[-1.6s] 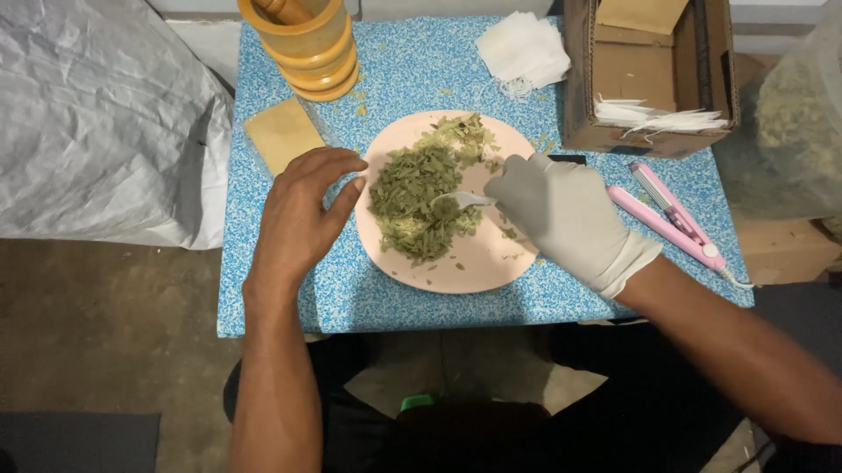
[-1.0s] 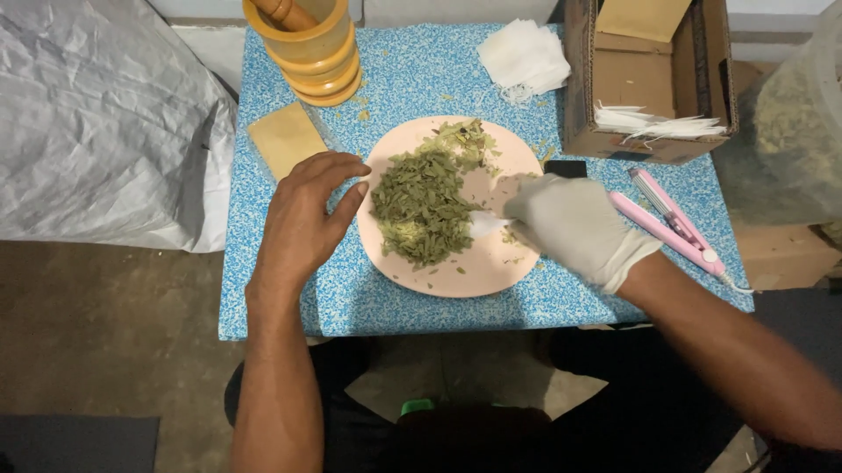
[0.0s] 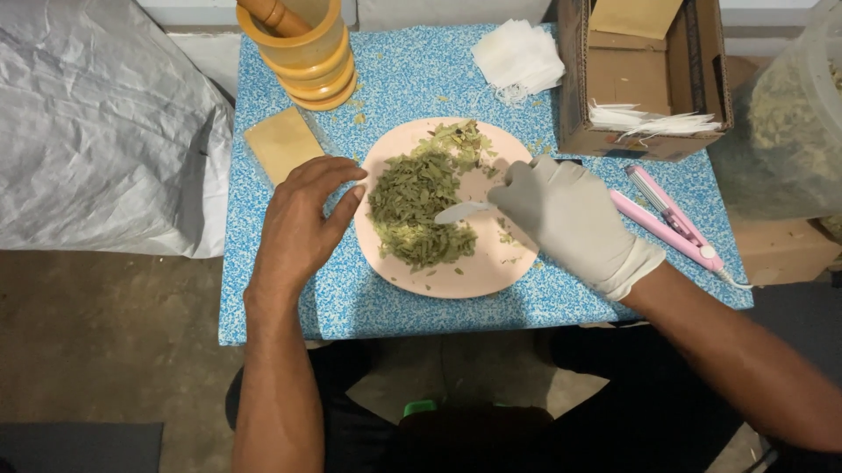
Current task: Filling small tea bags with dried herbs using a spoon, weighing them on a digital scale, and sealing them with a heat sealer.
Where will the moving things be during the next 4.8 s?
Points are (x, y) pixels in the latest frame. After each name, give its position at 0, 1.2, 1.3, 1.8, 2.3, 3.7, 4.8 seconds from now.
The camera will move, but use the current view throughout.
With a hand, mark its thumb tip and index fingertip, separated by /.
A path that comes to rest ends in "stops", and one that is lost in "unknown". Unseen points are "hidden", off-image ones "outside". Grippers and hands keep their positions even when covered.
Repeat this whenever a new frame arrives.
white plastic spoon: (468, 209) (497, 218) stops
small white tea bag: hidden hidden hidden (502, 56) (479, 42) (456, 190) (453, 194)
left hand: (361, 187)/(367, 174) (370, 188)/(377, 173) (372, 185)/(377, 171) (375, 183)/(380, 169) (379, 155)/(372, 123) (442, 185)/(446, 182) (439, 183)/(450, 204)
right hand: (496, 197)/(524, 197) (531, 35)/(517, 44) (519, 80)/(517, 66) (523, 86)/(525, 59) (494, 61)/(491, 55) (469, 183)/(463, 199) (471, 204)/(466, 190)

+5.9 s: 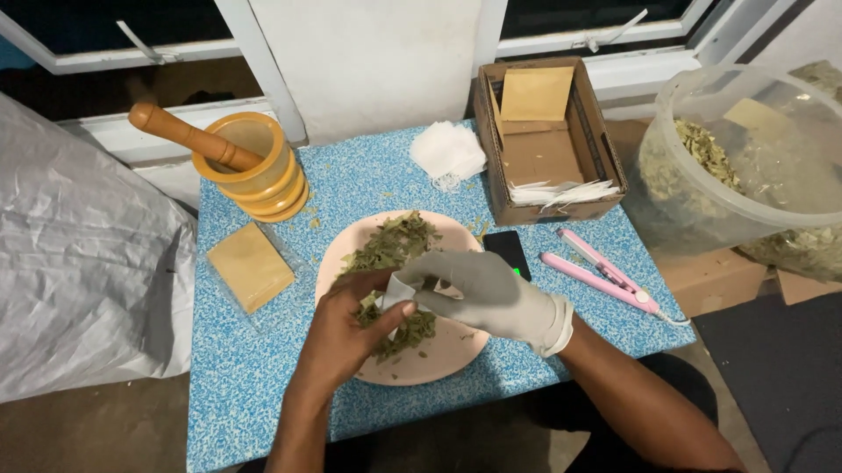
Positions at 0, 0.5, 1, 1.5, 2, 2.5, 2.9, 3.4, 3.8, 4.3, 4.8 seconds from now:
white plastic spoon: hidden (448, 300) (449, 298) (448, 299) (463, 290) (464, 336) (437, 323) (434, 303) (439, 292) (448, 277) (422, 275)
small white tea bag: (396, 293) (359, 284) (356, 279) (356, 280) (354, 280) (357, 280) (354, 280) (355, 284) (358, 289) (369, 294) (380, 295)
left hand: (413, 305)/(406, 274) (378, 298)/(366, 263) (373, 293)/(361, 263) (372, 294)/(361, 262) (371, 295)/(360, 261) (370, 292)/(362, 259) (367, 294)/(361, 261) (369, 300)/(359, 265) (373, 303)/(364, 267) (383, 309)/(376, 269) (395, 308)/(386, 269)
right hand: (415, 295)/(402, 283) (480, 299)/(489, 282) (485, 302)/(489, 288) (478, 302)/(480, 282) (527, 279)/(514, 285) (494, 315)/(494, 321) (470, 311)/(461, 300) (461, 308)/(458, 301) (472, 289)/(474, 295) (491, 271)/(478, 266) (462, 259)/(457, 259)

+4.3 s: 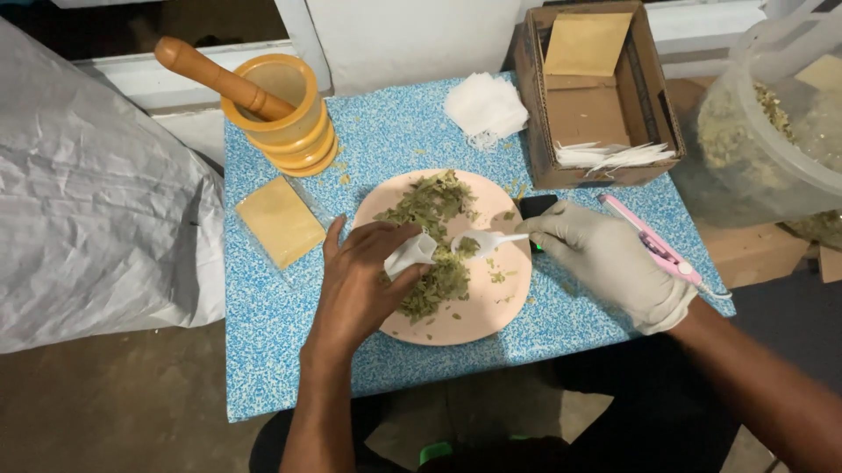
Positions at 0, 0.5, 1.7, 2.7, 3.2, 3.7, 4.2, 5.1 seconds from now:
white plastic spoon: (489, 240) (472, 236) (470, 247) (488, 216) (489, 214) (477, 202) (469, 202) (459, 217)
small white tea bag: (410, 255) (420, 256) (390, 238) (409, 247) (412, 247) stops
left hand: (425, 271)/(418, 229) (436, 271)/(427, 230) (408, 258)/(389, 218) (423, 265)/(410, 227) (426, 263)/(413, 227) (438, 251)/(418, 223) stops
right hand: (534, 235)/(520, 230) (513, 222)/(506, 222) (500, 245)/(502, 245) (526, 212)/(513, 203) (529, 210)/(517, 202) (520, 202)/(508, 193) (513, 210)/(499, 197) (520, 228)/(505, 209)

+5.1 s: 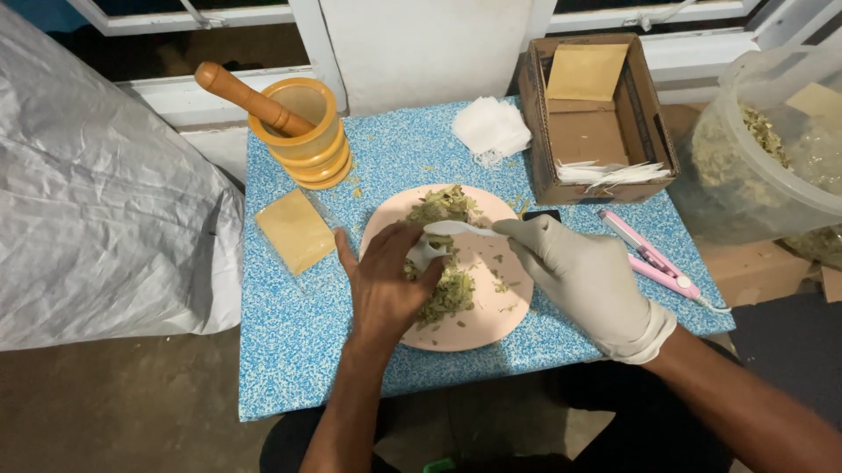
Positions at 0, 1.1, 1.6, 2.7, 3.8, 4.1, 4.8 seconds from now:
white plastic spoon: (464, 229) (507, 172) (457, 188) (470, 277) (476, 213) (466, 211) (496, 152)
small white tea bag: (425, 254) (435, 248) (435, 248) (394, 244) (421, 247) (421, 247) (432, 246)
left hand: (444, 259)/(423, 233) (447, 263)/(429, 232) (452, 257)/(439, 222) (411, 250)/(399, 210) (437, 260)/(420, 221) (437, 257)/(418, 218) (447, 256)/(431, 217)
right hand: (522, 240)/(508, 222) (527, 199)/(514, 181) (491, 208)/(470, 187) (497, 269)/(490, 268) (522, 213)/(502, 203) (517, 208)/(493, 204) (520, 187)/(500, 169)

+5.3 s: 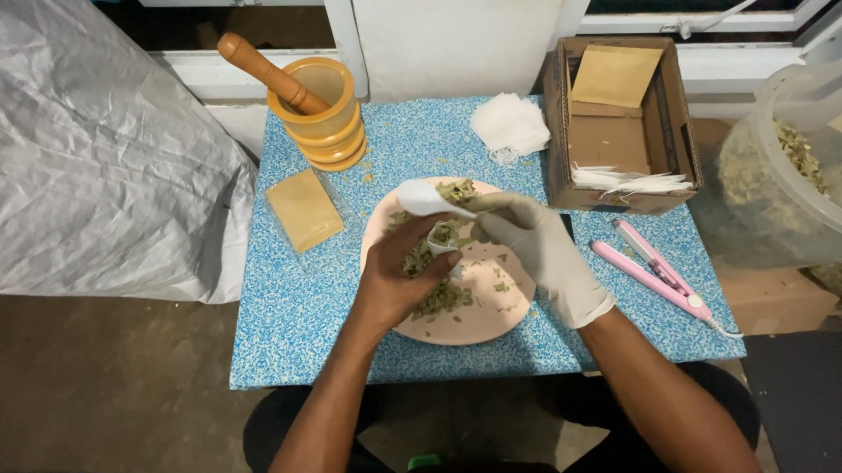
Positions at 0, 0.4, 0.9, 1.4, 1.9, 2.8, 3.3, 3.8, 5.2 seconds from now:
white plastic spoon: (439, 204) (422, 205) (473, 193) (521, 206) (499, 221) (470, 202) (465, 199) (465, 203) (504, 207)
small white tea bag: (441, 242) (434, 241) (449, 251) (453, 251) (449, 253) (432, 233) (448, 236) (455, 238) (396, 202)
left hand: (456, 252)/(449, 211) (451, 250)/(443, 210) (463, 264)/(462, 222) (465, 264)/(463, 227) (465, 266)/(458, 227) (444, 242)/(435, 199) (459, 252)/(450, 207) (447, 241)/(448, 228) (402, 225)/(390, 196)
right hand: (482, 217)/(470, 203) (478, 227)/(465, 208) (489, 224)/(482, 213) (489, 233)/(480, 217) (470, 235)/(460, 223) (474, 245)/(472, 234) (468, 235)/(468, 228) (471, 234)/(478, 225) (531, 228)/(519, 212)

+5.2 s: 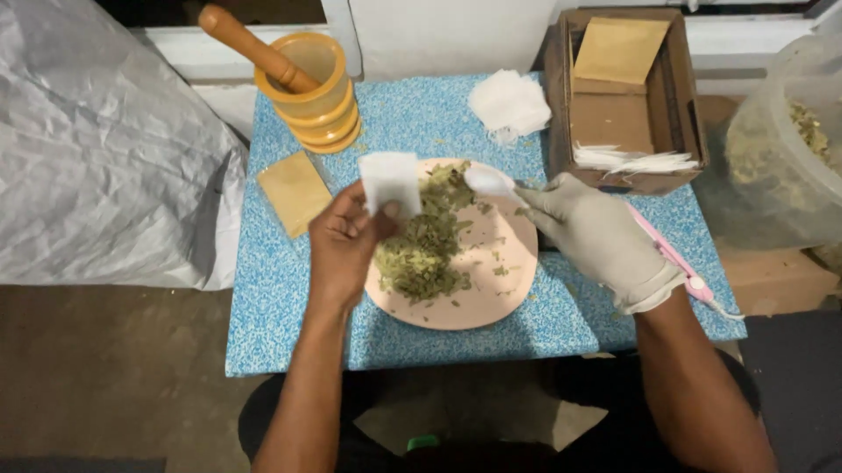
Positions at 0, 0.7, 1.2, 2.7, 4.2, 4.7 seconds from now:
white plastic spoon: (503, 188) (470, 262) (480, 238) (483, 192) (472, 270) (472, 270)
small white tea bag: (391, 184) (377, 188) (389, 197) (429, 225) (427, 214) (437, 205)
left hand: (397, 207)/(384, 177) (363, 195)/(373, 176) (375, 203)/(383, 190) (415, 223)/(421, 218) (400, 206)/(415, 206) (424, 210)/(418, 196)
right hand: (531, 210)/(518, 193) (484, 260)/(483, 257) (502, 239)/(487, 229) (525, 193)/(492, 181) (469, 225)/(467, 208) (461, 205)/(459, 194)

